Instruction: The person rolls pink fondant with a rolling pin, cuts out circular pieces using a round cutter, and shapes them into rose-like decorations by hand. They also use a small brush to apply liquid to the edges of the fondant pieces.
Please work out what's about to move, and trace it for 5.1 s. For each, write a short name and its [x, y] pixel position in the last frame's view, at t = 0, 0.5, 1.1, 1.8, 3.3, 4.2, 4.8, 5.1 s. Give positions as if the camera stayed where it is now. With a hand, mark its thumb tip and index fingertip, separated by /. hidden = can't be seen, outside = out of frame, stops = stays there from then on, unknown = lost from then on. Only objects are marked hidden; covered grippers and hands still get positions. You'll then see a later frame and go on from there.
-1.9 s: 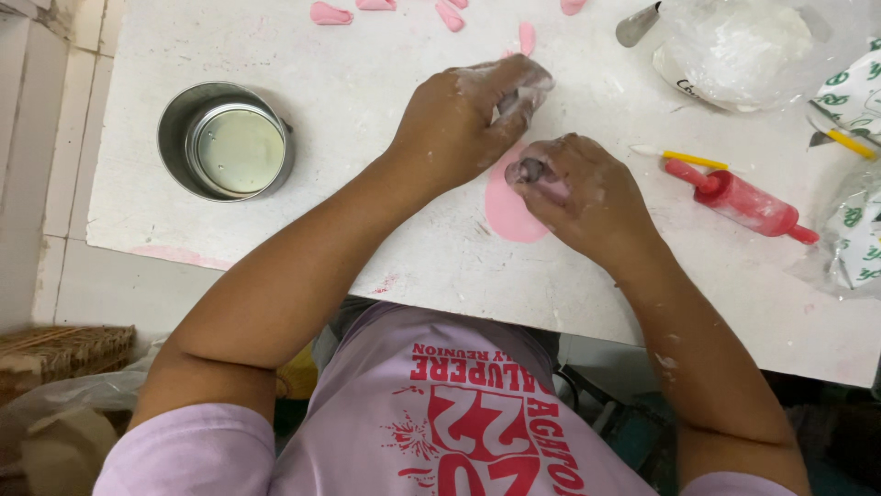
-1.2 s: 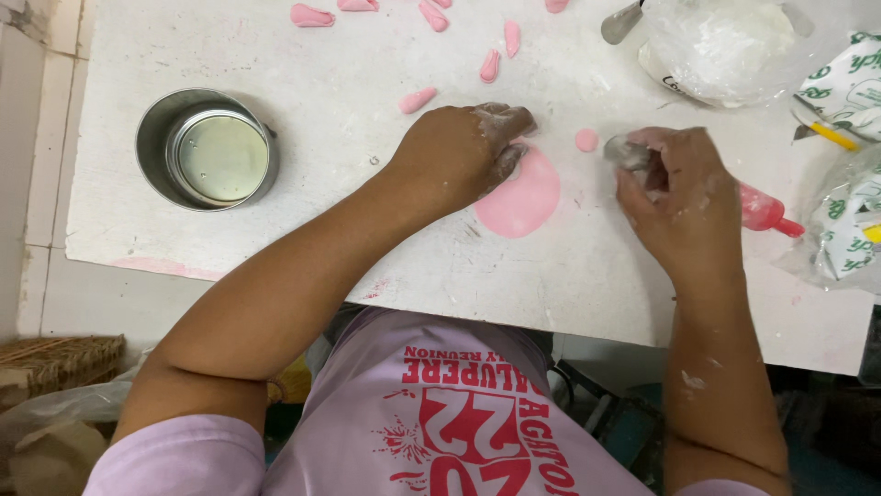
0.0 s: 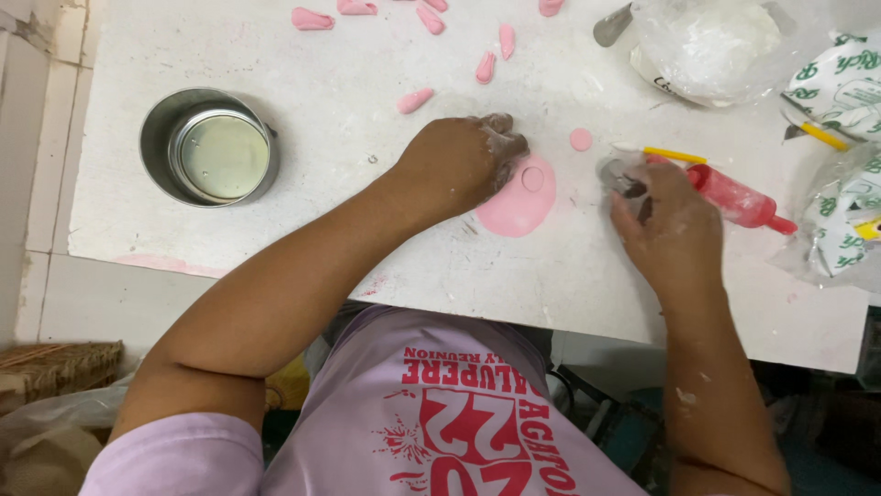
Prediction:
small metal round cutter: [621, 178] [517, 200] [547, 203] [637, 201] [656, 199] stops
large piece of pink fondant: [516, 197] [516, 197] [516, 197] [516, 197] [577, 196] [717, 297] [675, 255] [660, 239]
yellow modelling tool with white tips: [668, 154] [668, 154] [668, 154] [668, 154] [668, 154] [684, 151] [637, 107] [659, 163]
left hand: [507, 163]/[509, 164] [497, 161]/[521, 146] [494, 167]/[521, 146] [507, 158]/[512, 144] [565, 170]/[606, 128] [624, 143]/[633, 150] [560, 128]/[560, 116] [600, 206]/[599, 208]
right hand: [612, 196]/[632, 171] [521, 209]/[516, 184] [540, 225]/[544, 197] [634, 213]/[640, 189] [650, 169]/[590, 140] [779, 260]/[725, 293] [722, 249]/[715, 272] [674, 225]/[685, 215]

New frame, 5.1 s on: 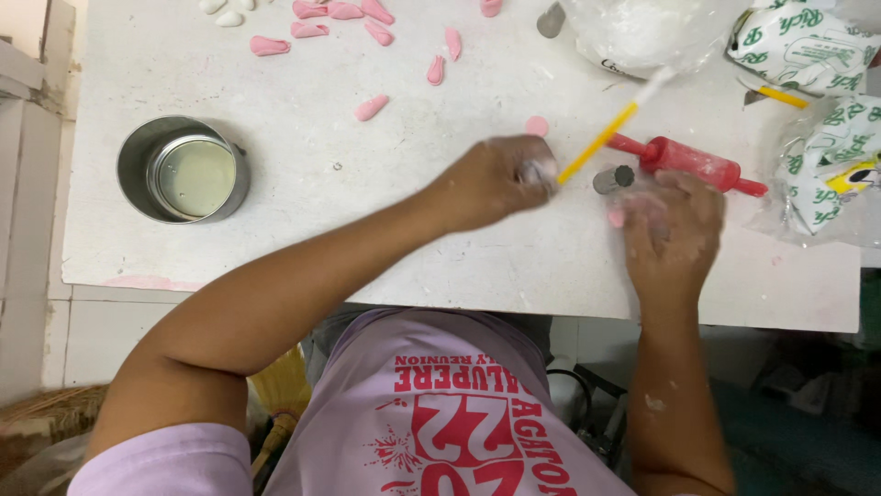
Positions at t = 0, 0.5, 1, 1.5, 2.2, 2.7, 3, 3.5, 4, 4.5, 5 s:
yellow modelling tool with white tips: [599, 142] [667, 206] [627, 220] [558, 214] [504, 233] [502, 223] [505, 237] [504, 224] [541, 227] [510, 213] [509, 227]
left hand: [552, 189]/[552, 192] [540, 147]/[568, 137] [533, 142]/[546, 114] [464, 246]/[487, 202] [451, 261]/[466, 220] [466, 251]/[470, 204] [463, 271]/[472, 223] [473, 255]/[473, 205] [469, 253]/[479, 199] [467, 256]/[479, 202] [468, 267]/[472, 211]
right hand: [631, 201]/[639, 191] [655, 213]/[629, 211] [605, 229]/[609, 207] [550, 224]/[546, 193] [511, 239]/[508, 227] [512, 227]/[508, 213] [509, 239]/[515, 232] [510, 226]/[515, 216] [536, 234]/[536, 212] [514, 214]/[513, 197] [512, 229]/[511, 218]

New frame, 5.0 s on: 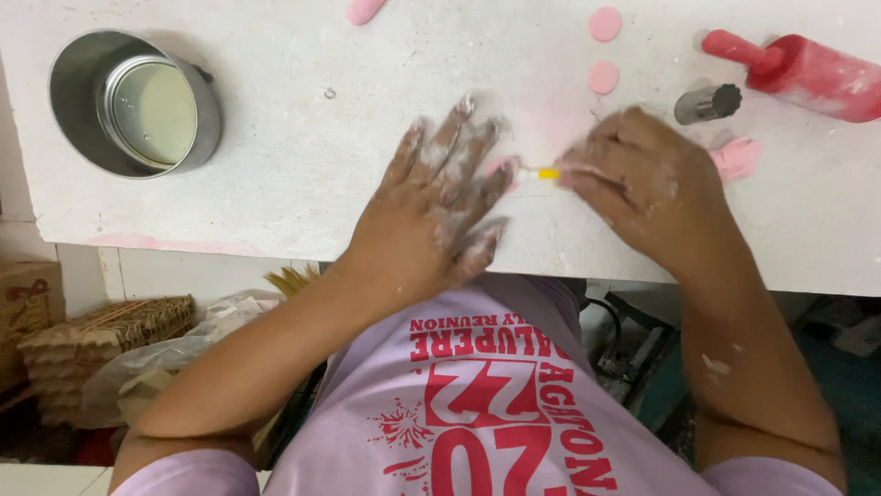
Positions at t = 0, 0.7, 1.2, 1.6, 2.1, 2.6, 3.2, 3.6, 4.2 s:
yellow modelling tool with white tips: [556, 175] [626, 173] [630, 172] [638, 144] [573, 174] [594, 162] [559, 143] [571, 136] [571, 120]
small pink fondant disc: [504, 172] [505, 175] [515, 170] [521, 147] [529, 119] [519, 128] [525, 124] [527, 130] [521, 67]
left hand: [501, 225]/[508, 162] [495, 194]/[506, 139] [503, 177]/[531, 145] [542, 117]/[534, 105] [464, 137]/[528, 108] [459, 150]/[518, 102] [468, 145]/[518, 104] [488, 133]/[537, 92] [516, 158]/[507, 38]
right hand: [560, 178]/[559, 163] [607, 176]/[611, 152] [613, 173]/[618, 156] [635, 161]/[643, 137] [582, 158]/[577, 152] [578, 153]/[581, 134] [569, 147]/[564, 122] [583, 140]/[584, 123] [587, 114]/[584, 101]

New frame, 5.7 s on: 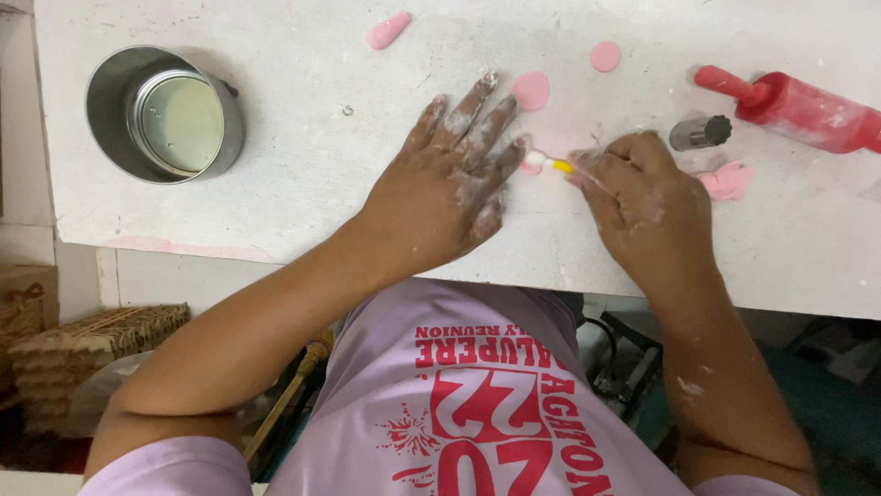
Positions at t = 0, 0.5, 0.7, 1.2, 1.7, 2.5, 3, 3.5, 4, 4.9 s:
yellow modelling tool with white tips: [567, 168] [565, 191] [571, 163] [573, 155] [636, 186] [602, 184] [586, 179] [576, 180] [593, 171] [583, 186]
small pink fondant disc: [531, 163] [528, 172] [537, 154] [531, 153] [541, 178] [534, 169] [529, 174] [521, 174] [520, 173] [530, 173]
left hand: [497, 206]/[525, 143] [497, 232]/[519, 178] [516, 200]/[536, 135] [511, 199]/[529, 129] [508, 192]/[540, 132] [494, 203]/[520, 163] [475, 208]/[514, 159] [469, 200]/[505, 153] [467, 197]/[498, 151] [520, 236]/[540, 173]
right hand: [577, 176]/[577, 156] [570, 197]/[570, 180] [582, 165]/[581, 145] [587, 155]/[584, 143] [620, 191]/[627, 169] [597, 188]/[604, 174] [582, 184]/[591, 165] [574, 182]/[573, 168] [586, 171]/[582, 157] [590, 193]/[589, 173]

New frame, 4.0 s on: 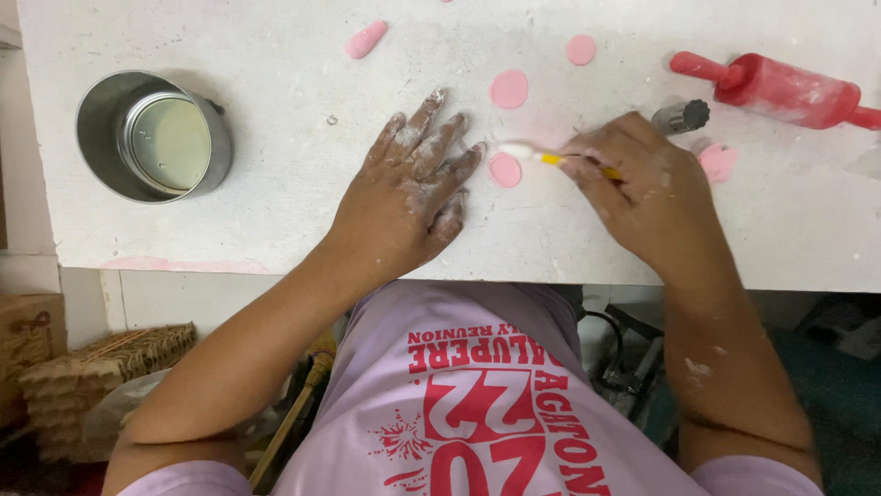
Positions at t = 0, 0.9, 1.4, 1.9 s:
yellow modelling tool with white tips: [577, 164] [568, 179] [586, 184] [593, 205]
small pink fondant disc: [505, 171] [515, 170] [521, 178] [527, 186]
left hand: [455, 198]/[481, 150] [509, 232]/[525, 169] [502, 225]/[518, 149] [511, 245]/[514, 174]
right hand: [569, 164]/[564, 151] [576, 186]/[574, 166] [580, 190]/[584, 171] [591, 212]/[593, 194]

